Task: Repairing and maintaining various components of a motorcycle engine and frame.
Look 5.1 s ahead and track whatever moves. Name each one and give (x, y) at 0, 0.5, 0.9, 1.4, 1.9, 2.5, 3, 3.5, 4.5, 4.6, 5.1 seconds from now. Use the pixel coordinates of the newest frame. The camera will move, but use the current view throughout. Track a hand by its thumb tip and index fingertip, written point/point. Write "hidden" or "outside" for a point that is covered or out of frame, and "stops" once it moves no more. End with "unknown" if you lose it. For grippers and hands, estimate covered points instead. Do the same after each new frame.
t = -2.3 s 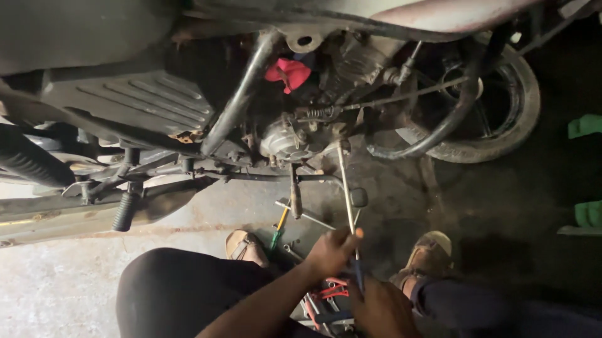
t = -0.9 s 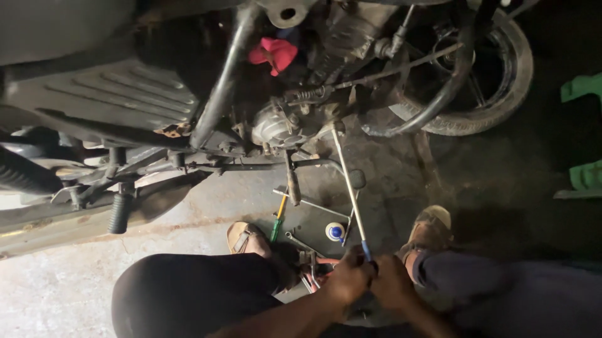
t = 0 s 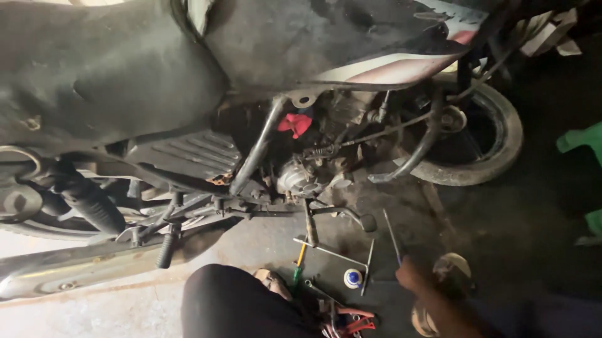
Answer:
long T-handle socket wrench with blue grip: (393, 241) (367, 212) stops
right hand: (390, 265)/(398, 260) (357, 166)/(354, 154) (344, 142)/(343, 136) (342, 138)/(344, 131) (345, 137)/(345, 126) (342, 136)/(344, 124) (340, 138)/(342, 125) (340, 140)/(341, 126) (344, 136)/(341, 122) stops

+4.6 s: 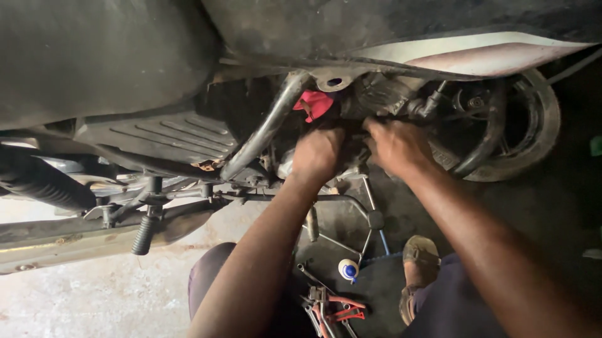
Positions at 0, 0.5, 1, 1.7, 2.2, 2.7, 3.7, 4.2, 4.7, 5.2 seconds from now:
left hand: (337, 142)/(338, 143) (354, 149)/(349, 141) (352, 153)/(345, 146) (352, 151)/(348, 141) (351, 150)/(349, 141) (356, 155)/(347, 144) (351, 151)/(338, 146) (342, 149)/(344, 142) (343, 149)/(342, 147) (334, 152)/(333, 140)
right hand: (370, 141)/(369, 124) (371, 145)/(374, 123) (368, 146)/(368, 127) (365, 152)/(371, 130) (375, 142)/(372, 123) (374, 142)/(372, 127) (366, 145)/(369, 125) (367, 143)/(368, 125) (367, 136)/(367, 130) (359, 141)/(361, 131)

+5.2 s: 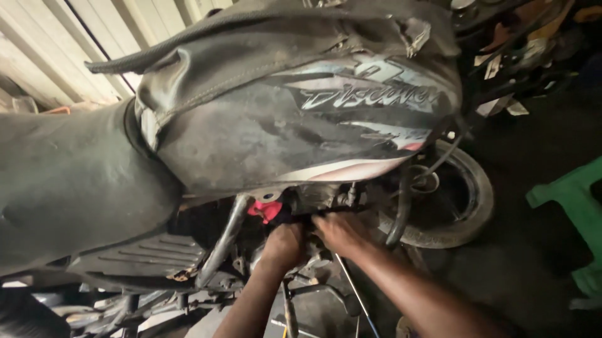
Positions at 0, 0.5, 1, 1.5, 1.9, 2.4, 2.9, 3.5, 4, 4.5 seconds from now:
left hand: (303, 241)/(301, 231) (302, 227)/(301, 228) (305, 236)/(303, 229) (311, 238)/(308, 233) (313, 236)/(313, 230) (316, 237)/(316, 236) (314, 237)/(313, 235) (316, 232)/(316, 232) (307, 249)/(304, 233) (140, 304)/(135, 303)
right hand: (318, 229)/(318, 221) (323, 225)/(318, 214) (321, 227)/(319, 214) (326, 228)/(322, 217) (325, 230)/(326, 218) (326, 230)/(328, 218) (326, 231)/(327, 220) (327, 229)/(327, 216) (326, 233)/(332, 216) (327, 244)/(327, 220)

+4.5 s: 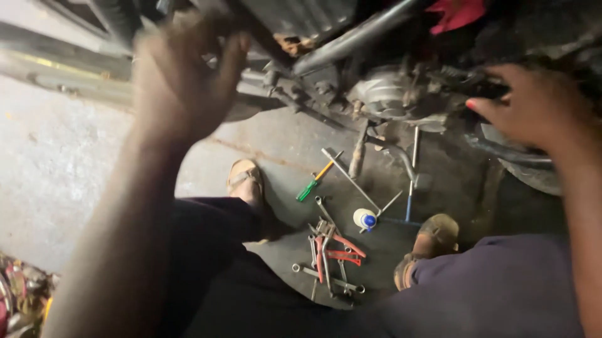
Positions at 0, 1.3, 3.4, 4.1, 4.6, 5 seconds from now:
left hand: (244, 42)/(234, 38) (123, 23)/(122, 23) (312, 79)/(314, 70) (337, 88)/(338, 71) (355, 85)/(344, 65) (346, 106)/(327, 92)
right hand: (471, 106)/(493, 73) (319, 206)/(319, 205) (338, 265)/(346, 256) (350, 216)/(352, 211) (352, 215)/(349, 207) (337, 173)/(339, 163)

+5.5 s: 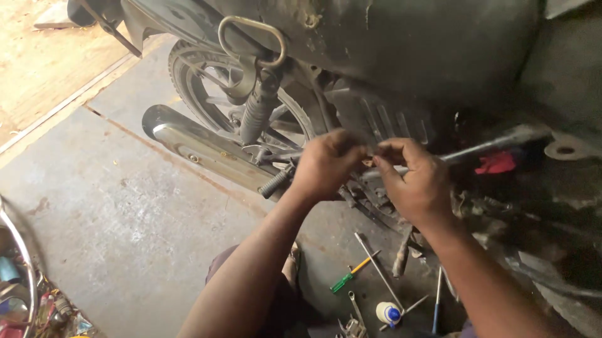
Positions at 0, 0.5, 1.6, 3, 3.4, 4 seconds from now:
small metal bolt: (370, 151) (345, 89) hidden hidden hidden hidden
left hand: (362, 152)/(363, 146) (326, 77)/(325, 73) unknown
right hand: (378, 159)/(386, 146) (385, 131)/(383, 129) (385, 140)/(385, 141) unknown

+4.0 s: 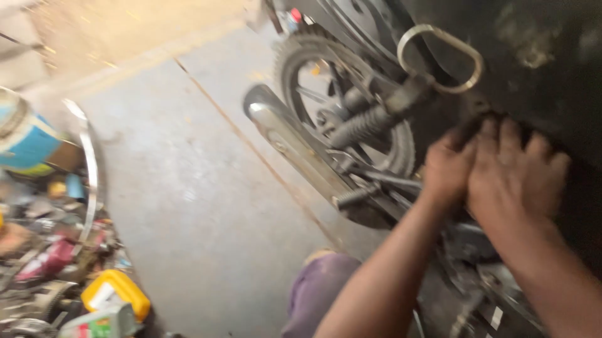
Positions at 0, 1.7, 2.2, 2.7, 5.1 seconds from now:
left hand: (481, 135)/(477, 119) (479, 136)/(477, 127) (458, 138)/(456, 148) (476, 124)/(472, 122) (486, 159)/(453, 105)

